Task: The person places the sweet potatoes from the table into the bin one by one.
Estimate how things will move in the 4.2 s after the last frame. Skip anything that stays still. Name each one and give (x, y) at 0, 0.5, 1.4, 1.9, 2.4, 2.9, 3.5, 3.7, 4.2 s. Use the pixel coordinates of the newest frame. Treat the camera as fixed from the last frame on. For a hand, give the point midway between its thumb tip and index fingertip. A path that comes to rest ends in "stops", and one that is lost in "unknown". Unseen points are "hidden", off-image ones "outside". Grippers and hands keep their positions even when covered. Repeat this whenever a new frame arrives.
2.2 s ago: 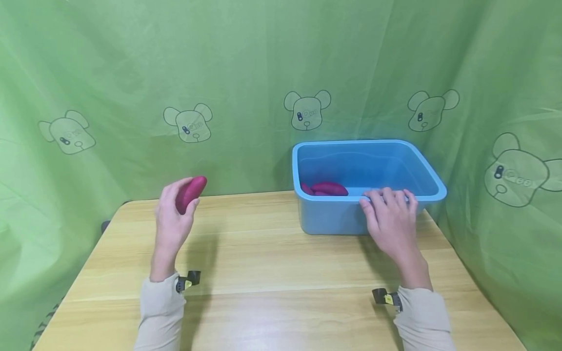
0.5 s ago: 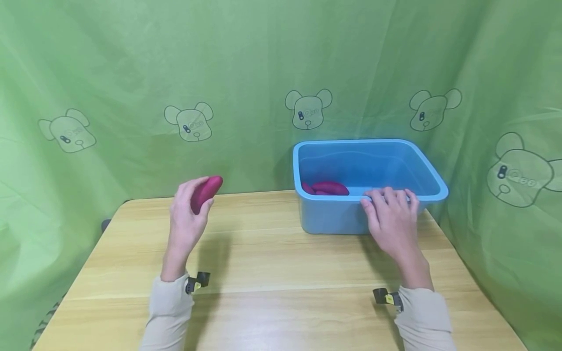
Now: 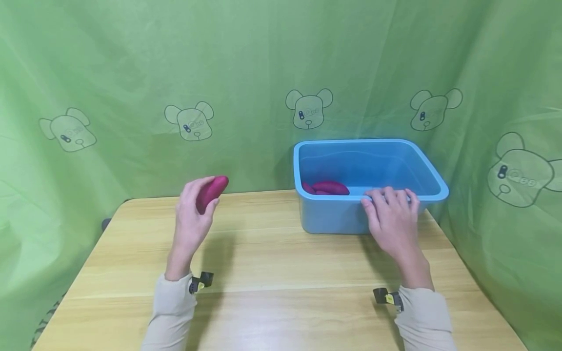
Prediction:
purple-red sweet potato: (211, 193) (215, 193) (222, 194) (226, 193) (228, 193) (233, 190) (238, 188) (239, 187) (246, 186)
left hand: (231, 188) (235, 188) (241, 189) (245, 189) (247, 188) (252, 187) (257, 184) (258, 184) (264, 182)

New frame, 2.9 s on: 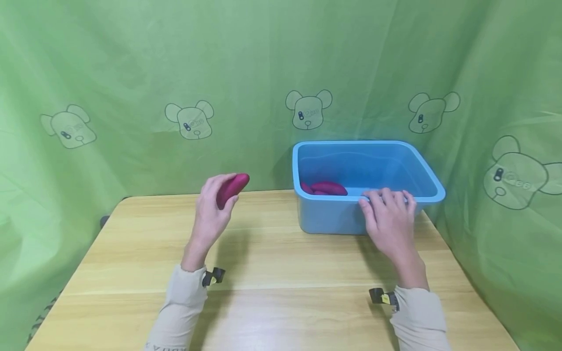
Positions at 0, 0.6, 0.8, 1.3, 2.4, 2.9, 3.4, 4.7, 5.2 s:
purple-red sweet potato: (232, 189) (237, 187) (239, 186) (245, 185) (261, 181) (268, 179) (274, 177) (300, 170) (303, 167)
left hand: (251, 186) (256, 183) (257, 183) (263, 181) (279, 177) (286, 175) (292, 173) (317, 166) (321, 163)

